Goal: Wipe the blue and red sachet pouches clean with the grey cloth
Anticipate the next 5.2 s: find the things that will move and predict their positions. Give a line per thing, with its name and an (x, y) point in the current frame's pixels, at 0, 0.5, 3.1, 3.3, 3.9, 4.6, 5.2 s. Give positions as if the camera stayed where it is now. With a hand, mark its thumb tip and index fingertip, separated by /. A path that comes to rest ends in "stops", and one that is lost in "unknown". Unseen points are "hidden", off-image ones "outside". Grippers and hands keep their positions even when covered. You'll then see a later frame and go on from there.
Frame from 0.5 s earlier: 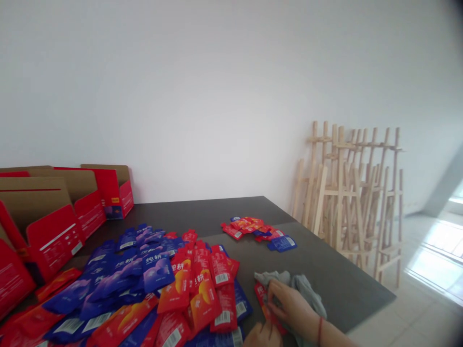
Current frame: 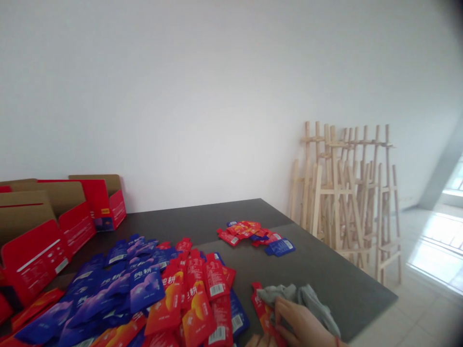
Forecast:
grey cloth: (304, 300) (283, 271) (303, 328) (303, 337) (306, 291) (292, 278) (283, 273)
red sachet pouch: (258, 309) (253, 301) (168, 290) (174, 290) (194, 289) stops
blue sachet pouch: (280, 248) (280, 248) (272, 281) (262, 295) (259, 287) (263, 276) (260, 276)
right hand: (277, 329)/(274, 330) (253, 271)/(250, 272) (269, 294)/(278, 296) (267, 307)/(277, 307) (291, 263)/(290, 256) (277, 316)/(263, 295) (270, 297)/(268, 297)

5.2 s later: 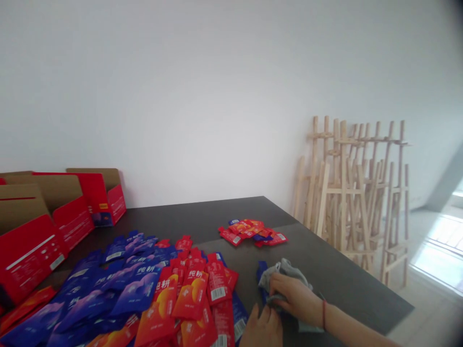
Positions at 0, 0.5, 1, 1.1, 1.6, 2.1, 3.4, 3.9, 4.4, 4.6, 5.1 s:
grey cloth: (288, 277) (290, 274) (305, 276) (306, 273) (311, 303) (290, 301) (314, 298) (316, 293) (308, 291) (309, 293) (311, 303)
blue sachet pouch: (263, 278) (269, 289) (267, 274) (270, 283) (269, 297) (262, 298) (271, 303) (199, 291) (189, 285) (184, 282) (184, 282)
red sachet pouch: (230, 236) (230, 236) (230, 236) (230, 236) (230, 236) (230, 236) (230, 236) (230, 236) (230, 233) (230, 234) (243, 249)
left hand: (276, 329)/(281, 318) (279, 332)/(278, 318) (280, 304)/(282, 299) (281, 297)/(280, 295) (268, 318)/(270, 313) (284, 341)/(279, 330) (274, 327)/(283, 309) (187, 293)/(210, 287) (238, 246)/(235, 239) (244, 253)/(240, 245) (263, 270)/(258, 258)
right hand: (274, 301)/(271, 301) (264, 261)/(263, 263) (284, 282)/(281, 282) (284, 278)/(281, 280) (284, 278)/(281, 279) (257, 283)/(253, 281) (285, 266)/(285, 270) (287, 266)/(287, 270) (283, 268)/(284, 272) stops

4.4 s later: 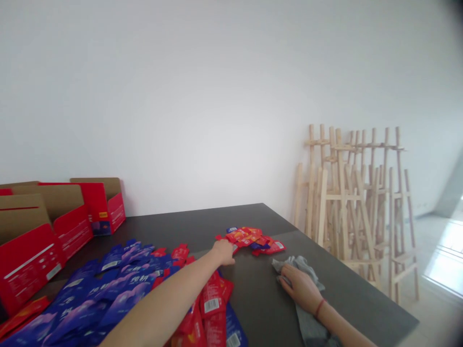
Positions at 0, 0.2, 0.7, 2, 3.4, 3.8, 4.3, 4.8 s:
grey cloth: (307, 304) (308, 306) (310, 318) (285, 289) (301, 312) (304, 317) (304, 330) (286, 300)
red sachet pouch: (227, 242) (227, 243) (240, 259) (270, 309) (264, 288) (262, 283) (265, 306) (267, 323)
left hand: (235, 256)/(232, 248) (241, 263)/(237, 254) (260, 280)/(255, 268) outside/(281, 345) (276, 331)/(276, 310) (278, 326)/(280, 309) outside/(278, 345) outside/(283, 344)
right hand: (281, 279)/(282, 284) (281, 278)/(282, 283) (281, 277)/(281, 282) (264, 310)/(261, 311) (274, 279)/(278, 284) (274, 279)/(277, 287) (274, 280)/(277, 286) (258, 310)/(252, 307)

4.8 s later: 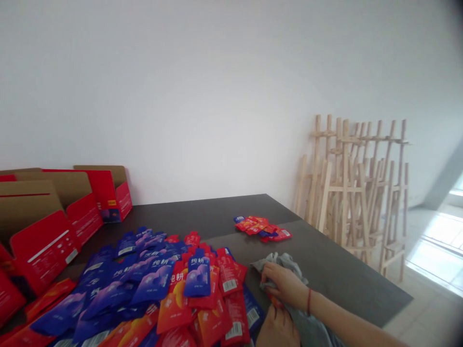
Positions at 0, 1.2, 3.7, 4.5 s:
grey cloth: (295, 280) (291, 275) (327, 310) (293, 304)
red sachet pouch: (276, 300) (273, 292) (226, 267) (226, 267)
red sachet pouch: hidden hidden (276, 297) (265, 293)
left hand: (292, 327)/(290, 317) (290, 325)/(285, 326) (269, 285)/(274, 282) (282, 333)/(280, 317)
right hand: (269, 289)/(264, 286) (282, 301)/(280, 299) (290, 268)/(288, 269) (254, 273)/(251, 271)

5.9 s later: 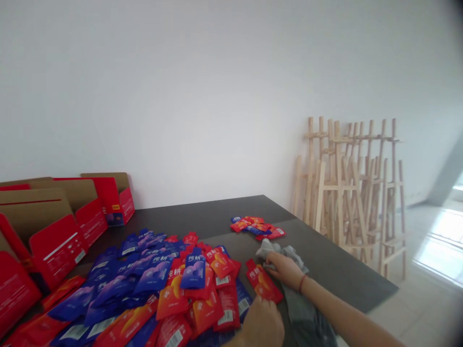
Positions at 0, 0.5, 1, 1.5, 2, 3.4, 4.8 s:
grey cloth: (301, 301) (298, 300) (299, 306) (289, 276) (271, 270) (277, 266) (297, 276)
red sachet pouch: (263, 282) (268, 295) (263, 289) (257, 289) (259, 296) (265, 296) (222, 293)
left hand: (274, 321)/(272, 321) (266, 292)/(273, 286) (260, 302)/(264, 305) (269, 323)/(272, 318) (279, 320)/(276, 319) (282, 320)/(277, 323) (227, 295)/(221, 288)
right hand: (268, 271)/(267, 270) (273, 265)/(269, 263) (270, 264)/(268, 262) (266, 285)/(263, 288) (255, 290)/(250, 291) (255, 275)/(253, 276) (268, 264)/(268, 268)

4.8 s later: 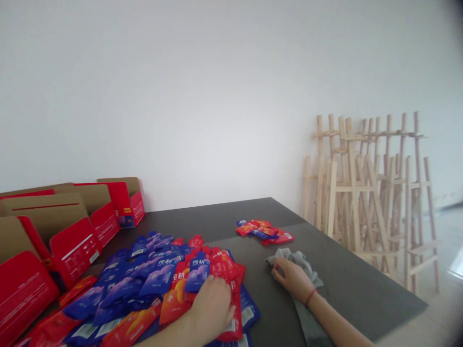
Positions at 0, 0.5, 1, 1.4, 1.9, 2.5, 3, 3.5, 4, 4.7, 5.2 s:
grey cloth: (307, 284) (302, 266) (303, 269) (307, 286) (300, 286) (298, 286) (299, 305) (294, 286) (305, 285) (309, 316) (313, 316)
red sachet pouch: (226, 299) (225, 287) stops
red sachet pouch: hidden (250, 227) (261, 254) (274, 286) (276, 302) (278, 305) (277, 302) (275, 311) (275, 293) (273, 287) (272, 297)
left hand: (231, 301)/(225, 293) (252, 239)/(249, 232) unknown
right hand: (275, 271)/(275, 274) (276, 272)/(275, 275) (276, 271)/(275, 274) (280, 262)/(278, 265) (275, 301)/(273, 306) (275, 300)/(269, 297) (268, 286)/(262, 286) (273, 306)/(269, 311) (275, 269)/(272, 272) (277, 271)/(272, 270) (279, 285)/(270, 284)

